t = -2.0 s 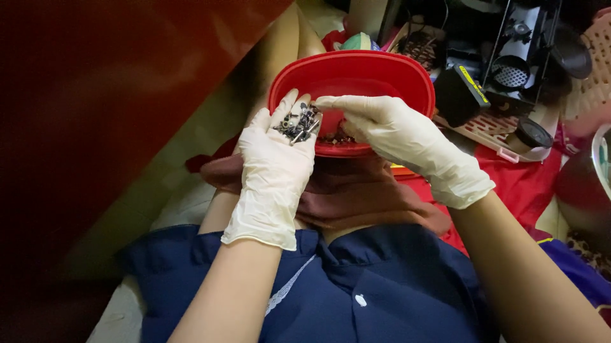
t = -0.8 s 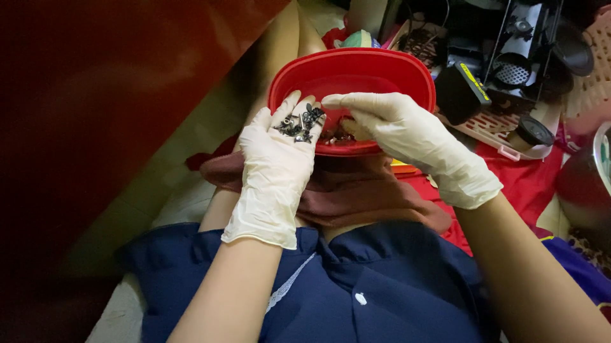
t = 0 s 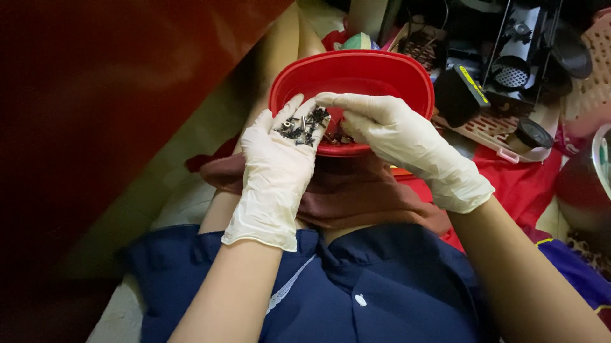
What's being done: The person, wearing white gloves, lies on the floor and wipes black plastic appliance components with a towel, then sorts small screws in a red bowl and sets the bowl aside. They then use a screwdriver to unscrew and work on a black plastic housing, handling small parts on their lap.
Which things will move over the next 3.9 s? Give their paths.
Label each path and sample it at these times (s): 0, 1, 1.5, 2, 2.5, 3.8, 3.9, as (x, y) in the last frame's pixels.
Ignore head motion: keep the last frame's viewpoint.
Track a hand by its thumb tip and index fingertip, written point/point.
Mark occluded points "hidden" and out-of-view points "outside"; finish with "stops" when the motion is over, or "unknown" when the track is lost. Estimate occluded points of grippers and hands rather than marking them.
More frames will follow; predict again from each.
red plastic bowl: (351, 93) (351, 93) (351, 93) (361, 101) (363, 92) stops
handful of small dark screws: (304, 126) (306, 126) (304, 127) (314, 117) (311, 96) hidden hidden
left hand: (268, 113)/(298, 96) (267, 112)/(299, 98) (263, 110)/(297, 93) (276, 85)/(306, 83) (293, 61)/(309, 65) (371, 80)/(358, 81) (372, 70)/(363, 79)
right hand: (349, 123)/(319, 104) (353, 90)/(351, 110) (423, 58)/(415, 59) (457, 62)/(437, 83) (504, 80)/(448, 73) (425, 83)/(407, 109) (411, 91)/(403, 113)

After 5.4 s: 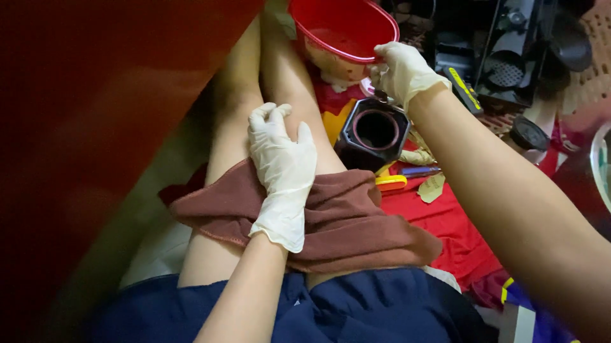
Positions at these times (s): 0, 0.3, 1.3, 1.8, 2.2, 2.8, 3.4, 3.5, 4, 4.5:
red plastic bowl: (342, 34) (326, 32) stops
left hand: (303, 128)/(291, 110) (301, 129)/(290, 112) (405, 130)/(390, 91) (405, 128)/(390, 89) (406, 127)/(387, 84) (483, 159)/(481, 135) (451, 168)/(450, 159) (430, 153)/(440, 141) (354, 113)/(353, 106) (354, 121)/(349, 109)
right hand: (382, 50)/(379, 49) (357, 47)/(355, 53) (469, 178)/(468, 169) (475, 182)/(472, 163) (476, 182)/(485, 154) (565, 115)/(483, 98) (530, 120)/(446, 113) (517, 117)/(453, 123) (421, 174)/(418, 168) (390, 174)/(390, 158)

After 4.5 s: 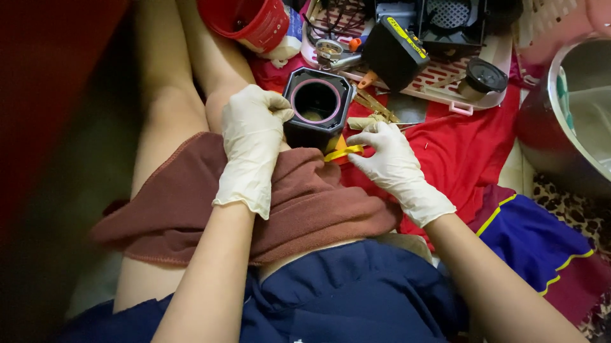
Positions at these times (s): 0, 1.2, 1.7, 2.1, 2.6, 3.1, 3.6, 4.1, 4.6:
left hand: (294, 108)/(286, 98) (290, 110)/(269, 95) (282, 100)/(273, 96) (285, 94)/(275, 95) (293, 112)/(272, 102) (296, 115)/(274, 104) (296, 112)/(273, 103) (309, 106)/(298, 69) (320, 105)/(288, 69)
right hand: (343, 157)/(341, 140) (419, 144)/(426, 139) (423, 147)/(428, 148) (382, 114)/(380, 100) (335, 87)/(340, 77) (326, 130)/(329, 118) (325, 130)/(332, 117) (402, 155)/(407, 145) (399, 155)/(402, 151)

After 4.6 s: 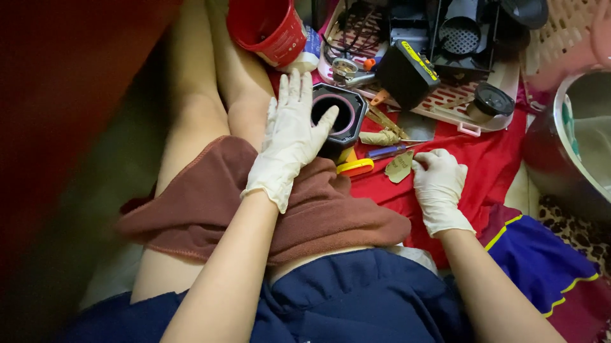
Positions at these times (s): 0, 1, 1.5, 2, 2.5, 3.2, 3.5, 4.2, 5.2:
yellow and red screwdriver: (354, 168) (354, 168) (354, 168) (354, 168) (354, 168) (354, 168) (354, 168) (353, 168) (448, 74)
left hand: (337, 111)/(307, 74) (298, 92)/(275, 81) (298, 97)/(273, 81) (306, 99)/(281, 85) (304, 100)/(280, 86) (304, 99)/(281, 87) (304, 99)/(281, 87) (302, 104)/(287, 90) (297, 118)/(293, 96)
right hand: (411, 164)/(413, 160) (304, 84)/(313, 82) (322, 68)/(328, 72) (348, 98)/(347, 96) (368, 92)/(370, 80) (352, 100)/(358, 97) (359, 103)/(362, 98) (353, 182)/(351, 159) (450, 60)/(466, 45)

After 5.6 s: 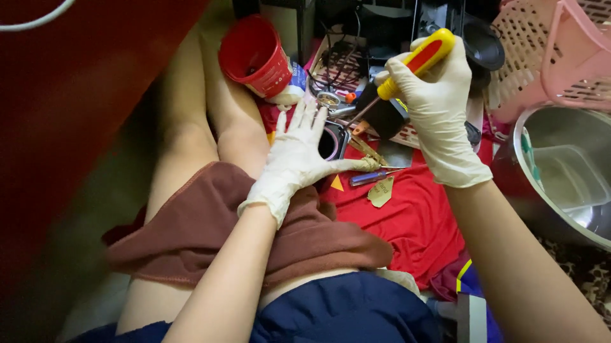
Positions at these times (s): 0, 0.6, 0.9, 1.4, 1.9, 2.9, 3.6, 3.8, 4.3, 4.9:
yellow and red screwdriver: (399, 78) (395, 80) (394, 78) (379, 73) (383, 70) (379, 95) (380, 92) (374, 90) (377, 94) (367, 91)
left hand: (361, 169)/(321, 105) (346, 186)/(330, 114) (346, 186)/(330, 113) (345, 184)/(330, 113) (346, 183)/(333, 112) stops
right hand: (392, 66)/(418, 49) (384, 69)/(410, 48) (382, 66)/(407, 46) (366, 74)/(382, 45) (363, 87)/(385, 30) (378, 59)/(395, 63) (383, 95)/(378, 56) (372, 94)/(368, 66) (378, 96)/(373, 74) (362, 87)/(367, 69)

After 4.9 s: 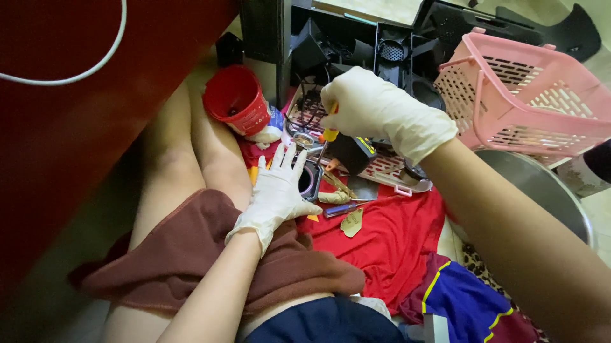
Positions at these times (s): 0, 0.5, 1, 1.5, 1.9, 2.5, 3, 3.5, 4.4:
right hand: (328, 125)/(330, 111) (332, 129)/(328, 111) (347, 131)/(333, 109) (326, 118)/(349, 126) (332, 123)/(338, 115) (335, 131)/(330, 115) (344, 134)/(327, 113) (332, 133)/(345, 114) (330, 127)/(346, 117)

